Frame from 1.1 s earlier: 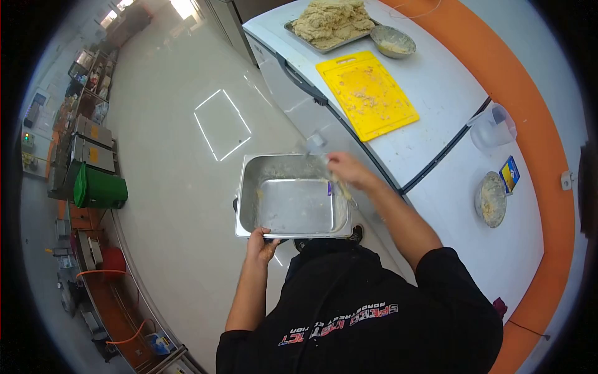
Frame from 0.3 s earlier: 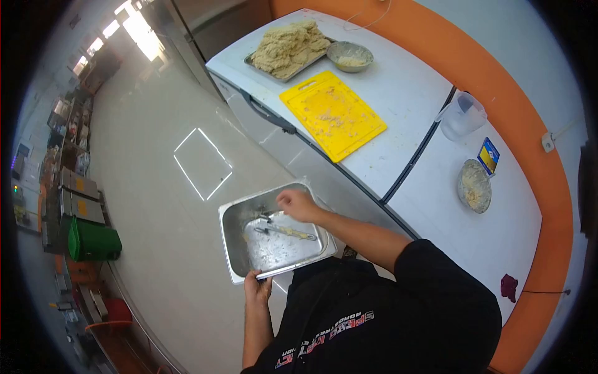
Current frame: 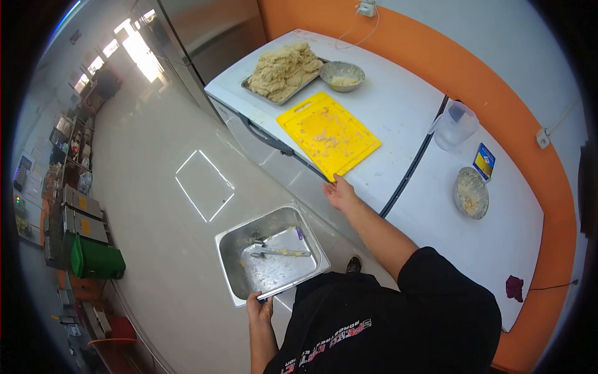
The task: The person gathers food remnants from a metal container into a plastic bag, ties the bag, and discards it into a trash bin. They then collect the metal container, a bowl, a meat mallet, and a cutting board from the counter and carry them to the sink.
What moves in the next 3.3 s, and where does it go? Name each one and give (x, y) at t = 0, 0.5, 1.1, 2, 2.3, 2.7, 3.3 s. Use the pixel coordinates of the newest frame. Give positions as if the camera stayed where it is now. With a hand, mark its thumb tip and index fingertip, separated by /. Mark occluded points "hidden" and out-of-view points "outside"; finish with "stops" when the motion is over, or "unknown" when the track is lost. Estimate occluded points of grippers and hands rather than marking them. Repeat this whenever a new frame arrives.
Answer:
rectangular metal container: (272, 254) (272, 257) (285, 260) (370, 367) outside outside outside
metal meat mallet: (278, 252) (279, 255) (294, 260) (369, 373) outside outside hidden
yellow cutting board: (329, 135) (334, 134) (358, 164) outside outside outside hidden
left hand: (257, 289)/(260, 286) (257, 293)/(260, 289) (265, 296)/(267, 293) (348, 371)/(352, 364) outside outside outside
right hand: (334, 171)/(331, 176) (343, 167)/(341, 166) (384, 211)/(377, 198) outside outside outside unknown

